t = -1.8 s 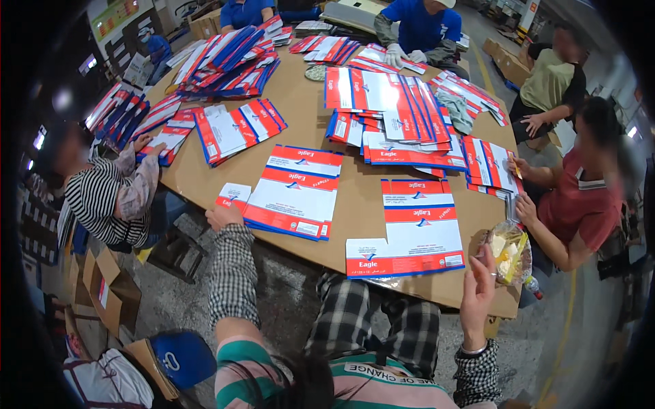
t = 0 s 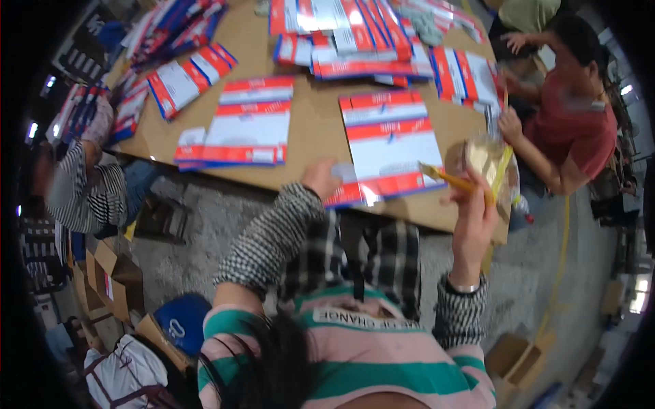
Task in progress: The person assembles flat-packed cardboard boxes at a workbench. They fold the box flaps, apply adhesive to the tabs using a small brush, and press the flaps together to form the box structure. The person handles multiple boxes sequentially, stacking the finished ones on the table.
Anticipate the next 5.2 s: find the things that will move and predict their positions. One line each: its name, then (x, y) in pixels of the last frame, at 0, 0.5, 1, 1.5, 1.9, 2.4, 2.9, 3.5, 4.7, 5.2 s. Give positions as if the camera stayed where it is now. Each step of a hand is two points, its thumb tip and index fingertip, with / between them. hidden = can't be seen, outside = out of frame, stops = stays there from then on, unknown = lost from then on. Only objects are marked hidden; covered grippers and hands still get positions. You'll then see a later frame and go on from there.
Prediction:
small yellow-handled glue brush: (452, 180) (402, 181) (377, 196) (373, 196) (371, 197) (372, 199) (524, 189) (493, 156) (371, 201) (369, 205)
red, white and blue Eagle carton: (389, 148) (389, 146) (402, 155) (402, 158) (401, 156) (401, 157) (406, 157) (397, 162) hidden (378, 148)
left hand: (338, 177)/(335, 165) (332, 172)/(326, 179) (326, 204)/(328, 198) (326, 206)/(327, 199) (326, 204)/(327, 198) (325, 203)/(327, 197) (321, 193)/(324, 191) (315, 192)/(316, 192) unknown
right hand: (478, 188)/(466, 168) (425, 174)/(411, 174) (400, 186)/(389, 190) (393, 187)/(382, 190) (392, 189)/(382, 191) (392, 192)/(381, 193) (543, 194)/(532, 185) (502, 147)/(497, 151) (387, 191)/(378, 194) (391, 195)/(380, 197)

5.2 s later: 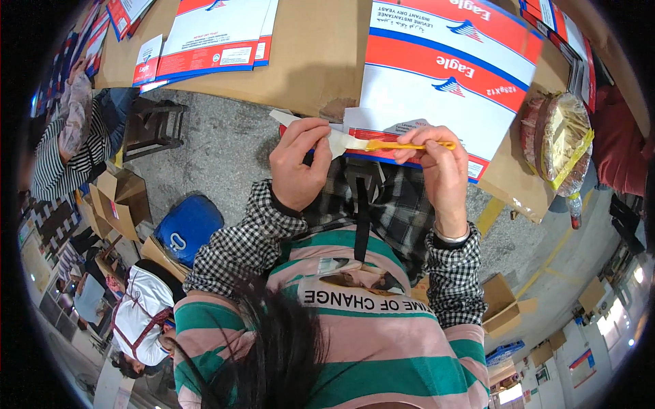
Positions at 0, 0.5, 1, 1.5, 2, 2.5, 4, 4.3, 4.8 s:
small yellow-handled glue brush: (397, 145) (394, 147) (394, 148) (393, 148) (402, 138) (398, 138) (393, 128) (396, 130) (393, 136)
right hand: (434, 139)/(416, 138) (429, 142)/(412, 139) (428, 144)/(412, 142) (426, 146)/(411, 143) (434, 136)/(417, 134) (432, 126)/(415, 128) (429, 116)/(410, 119) (435, 117)/(416, 120) (429, 126)/(411, 130)

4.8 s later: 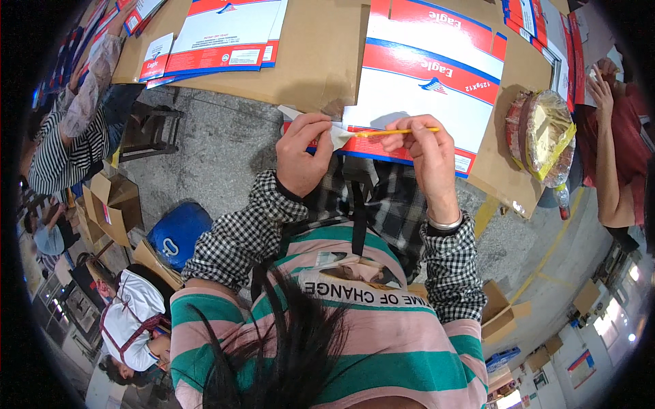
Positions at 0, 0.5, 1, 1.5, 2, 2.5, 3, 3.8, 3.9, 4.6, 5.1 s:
small yellow-handled glue brush: (389, 132) (423, 142) (501, 184) (518, 202) (548, 220) (582, 192) (557, 152) (565, 144) (564, 154) (591, 239) (593, 223)
red, white and blue Eagle carton: (430, 87) (428, 87) (421, 94) (417, 96) (422, 92) (431, 78) (403, 93) (431, 96) (444, 89) (232, 13) (237, 15)
left hand: (327, 132)/(328, 124) (327, 120)/(329, 113) (327, 102)/(319, 84) (323, 146)/(327, 109) (329, 133)/(329, 107) (276, 114)/(287, 93) (230, 79)/(233, 56) (278, 122)/(272, 102) (289, 147)/(289, 127) (207, 77)/(205, 64) (201, 55)/(208, 55)
right hand: (421, 122)/(405, 126) (458, 137)/(443, 136) (533, 199)/(519, 191) (552, 229)/(540, 213) (576, 262)/(568, 238) (575, 176)/(605, 154) (540, 146)/(572, 100) (529, 155)/(534, 136) (529, 155)/(535, 137) (582, 227)/(589, 212) (585, 218)/(586, 203)

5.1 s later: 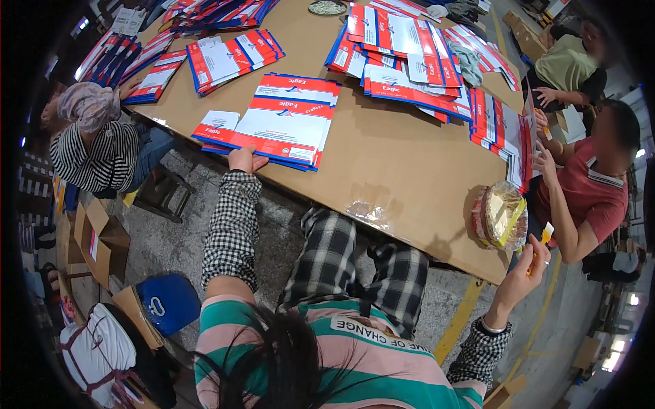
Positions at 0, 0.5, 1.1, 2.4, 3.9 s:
small yellow-handled glue brush: (539, 247) (512, 224) (491, 221) (510, 229) (515, 212)
red, white and blue Eagle carton: (412, 43) (412, 43) (412, 43) (409, 166) (424, 200)
left hand: (252, 143)/(255, 145) (257, 144)/(258, 152) (324, 155)/(316, 137) (331, 190)/(330, 187) (362, 196)/(359, 201)
right hand: (532, 247)/(530, 238) (499, 238)/(497, 228) (485, 236)/(483, 227) (531, 264)/(520, 249) (526, 203)/(518, 203)

